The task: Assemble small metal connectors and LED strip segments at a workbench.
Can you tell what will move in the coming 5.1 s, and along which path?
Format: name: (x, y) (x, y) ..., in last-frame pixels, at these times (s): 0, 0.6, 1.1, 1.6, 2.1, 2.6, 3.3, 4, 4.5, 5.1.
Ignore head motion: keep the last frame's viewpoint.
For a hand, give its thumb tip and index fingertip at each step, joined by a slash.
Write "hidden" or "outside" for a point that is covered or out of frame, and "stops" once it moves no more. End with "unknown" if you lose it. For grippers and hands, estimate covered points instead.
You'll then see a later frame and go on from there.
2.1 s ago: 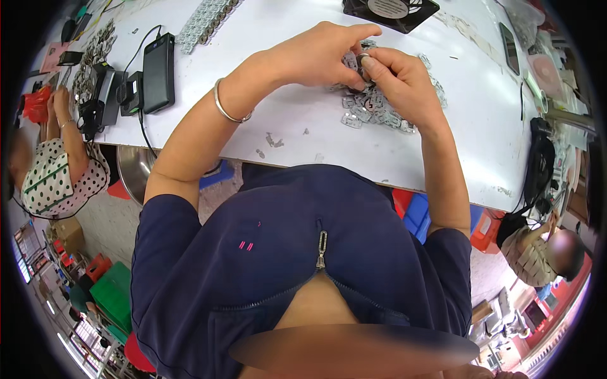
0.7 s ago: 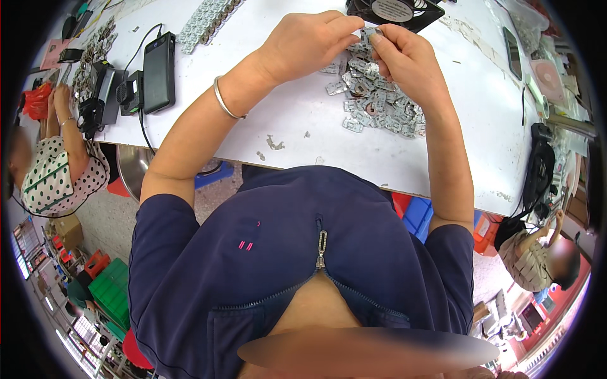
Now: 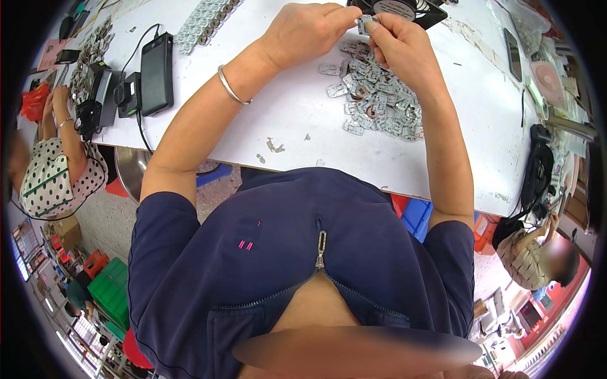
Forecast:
small metal LED module: (365, 24) (370, 16) (393, 66) hidden hidden hidden hidden hidden hidden hidden
small metal LED module: hidden hidden hidden (362, 71) (371, 58) (378, 40) (372, 33) (370, 14) (383, 61) hidden
left hand: (351, 24)/(358, 13) (354, 25)/(362, 12) (372, 79)/(394, 49) (362, 90)/(391, 47) (366, 68)/(351, 77) (361, 47)/(355, 58) (356, 35)/(363, 25) (362, 22)/(365, 12) (369, 69)/(380, 53) (366, 88)/(399, 39)
right hand: (368, 26)/(367, 39) (373, 16)/(369, 30) (406, 69)/(397, 62) (367, 73)/(364, 87) (378, 59)/(382, 71) (380, 41)/(380, 56) (376, 34)/(375, 46) (374, 13)/(378, 32) (390, 62)/(388, 73) (379, 67)/(373, 73)

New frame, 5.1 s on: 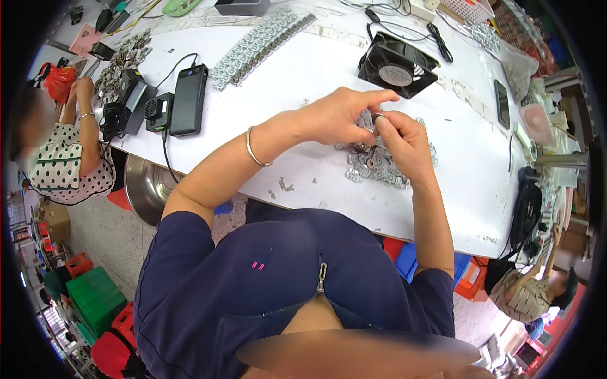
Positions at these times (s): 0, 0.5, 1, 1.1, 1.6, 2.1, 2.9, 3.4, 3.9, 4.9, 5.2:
small metal LED module: (374, 119) (368, 128) (384, 122) (379, 124) (373, 98) (375, 99) (374, 107) hidden hidden hidden hidden
left hand: (367, 139)/(397, 97) (371, 150)/(391, 122) (378, 129)/(362, 139) (373, 126)/(361, 139) (356, 103)/(360, 96) (356, 103)/(358, 98) (359, 106)/(363, 101) (357, 114)/(390, 90) (363, 128)/(350, 134) (360, 108)/(360, 102) (361, 115)/(364, 108)
right hand: (379, 121)/(373, 126) (372, 131)/(373, 138) (384, 129)/(381, 139) (381, 123)/(379, 137) (378, 102)/(380, 115) (377, 103)/(382, 118) (375, 120)/(381, 128) (378, 117)/(377, 116) (377, 121)/(378, 126) (380, 110)/(378, 120) (379, 114)/(375, 122)

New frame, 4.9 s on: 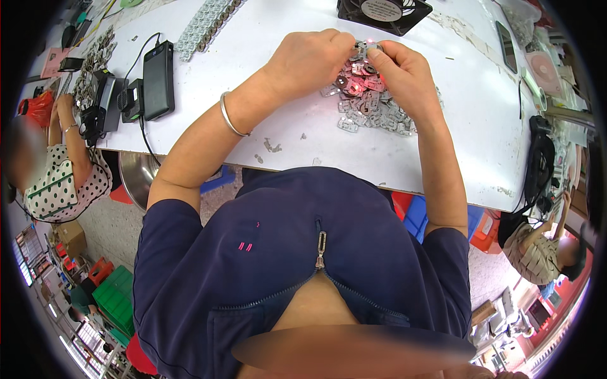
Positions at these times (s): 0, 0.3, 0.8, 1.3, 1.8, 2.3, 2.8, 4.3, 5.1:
small metal LED module: hidden hidden hidden (358, 52) (364, 44) (362, 40) (366, 41) hidden hidden
left hand: (346, 52)/(344, 45) (349, 60)/(350, 51) (349, 66)/(348, 60) (352, 57)/(342, 68) (357, 51)/(346, 59) (348, 48)/(358, 38) (354, 52)/(357, 39) (285, 12)/(276, 4) (248, 23)/(231, 6)
right hand: (370, 51)/(369, 63) (369, 56)/(366, 66) (376, 59)/(376, 57) (369, 56)/(366, 57) (369, 48)/(363, 50) (367, 43)/(363, 56) (373, 29)/(368, 45) (443, 95)/(436, 90) (461, 138)/(456, 130)

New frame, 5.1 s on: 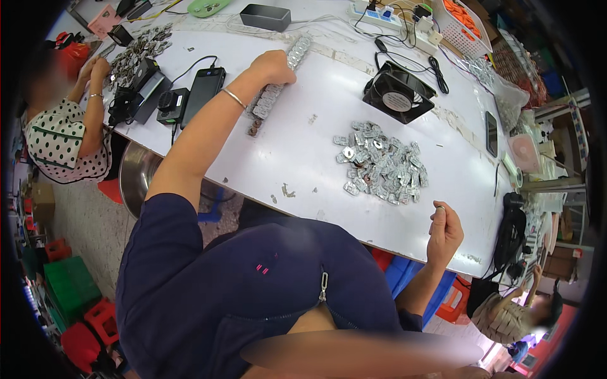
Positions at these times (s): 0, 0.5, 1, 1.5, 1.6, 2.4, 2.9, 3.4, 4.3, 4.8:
small bunch of metal LED strips: (277, 82) (270, 23) outside outside hidden hidden hidden hidden hidden hidden
black power bank: (204, 93) (204, 93) (204, 93) (204, 93) (204, 93) (204, 93) (204, 93) (202, 100) (185, 102) (154, 135)
small black box with fan and cable: (172, 106) (172, 106) (172, 106) (172, 106) (172, 106) (172, 106) (172, 106) (172, 109) (160, 108) (148, 168)
left hand: (289, 81)/(280, 61) (291, 22)/(287, 20) outside outside unknown
right hand: (439, 209)/(436, 203) (453, 189)/(452, 188) (453, 204)/(453, 201) (454, 206)/(455, 202) (454, 208)/(457, 204) (467, 206)/(465, 206) (238, 113)/(247, 110) (224, 106)/(236, 110) (212, 129)/(221, 118) (191, 177)/(189, 155)

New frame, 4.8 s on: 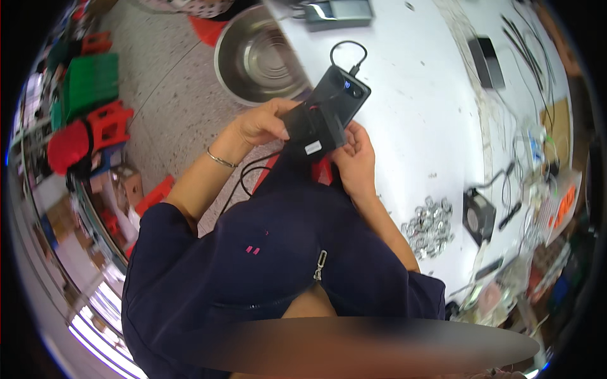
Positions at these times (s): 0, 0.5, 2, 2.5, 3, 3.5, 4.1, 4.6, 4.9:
black power bank: (337, 99) (160, 138) (61, 114) (57, 117) (57, 123) (60, 123) stops
small black box with fan and cable: (312, 131) (167, 162) (63, 118) (59, 117) (58, 119) (60, 120) stops
left hand: (280, 137)/(316, 118) (176, 176)/(181, 150) (67, 123)/(69, 118) (61, 120)/(64, 117) stops
right hand: (331, 143)/(340, 118) (268, 139)/(268, 133) (93, 41)/(96, 38) (58, 100)/(58, 99) (57, 123)/(56, 120) (69, 122)/(64, 126) stops

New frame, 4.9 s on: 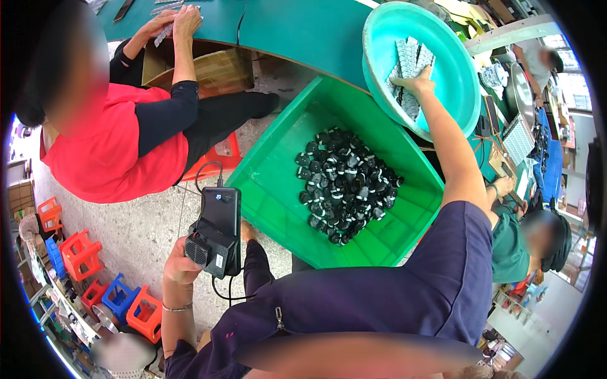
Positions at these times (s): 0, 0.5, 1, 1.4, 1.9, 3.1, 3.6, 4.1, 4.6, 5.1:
black power bank: (221, 217) (220, 219) (225, 218) (217, 233) (136, 323) (93, 347) (80, 336) (86, 344) stops
small black box with fan and cable: (209, 249) (209, 252) (211, 251) (205, 270) (153, 339) (99, 351) (82, 339) (86, 345) stops
thick bundle of metal LED strips: (411, 76) (415, 81) (437, 82) (514, 272) (111, 357) (55, 302) (67, 311) (88, 333) (100, 338) (97, 339)
left hand: (200, 269)/(205, 240) (201, 270)/(205, 244) (201, 272)/(208, 239) (193, 287)/(196, 254) (156, 349)/(151, 333) (103, 358)/(100, 352) (84, 343)/(83, 339) (85, 347)/(87, 345) stops
right hand: (392, 80)/(433, 67) (403, 86)/(434, 67) (432, 80)/(439, 65) (526, 171)/(500, 89) (152, 321)/(144, 268) (54, 308)/(59, 308) (65, 318)/(69, 319) (86, 340)/(86, 338) (94, 339)/(90, 332) (90, 344)/(91, 344)

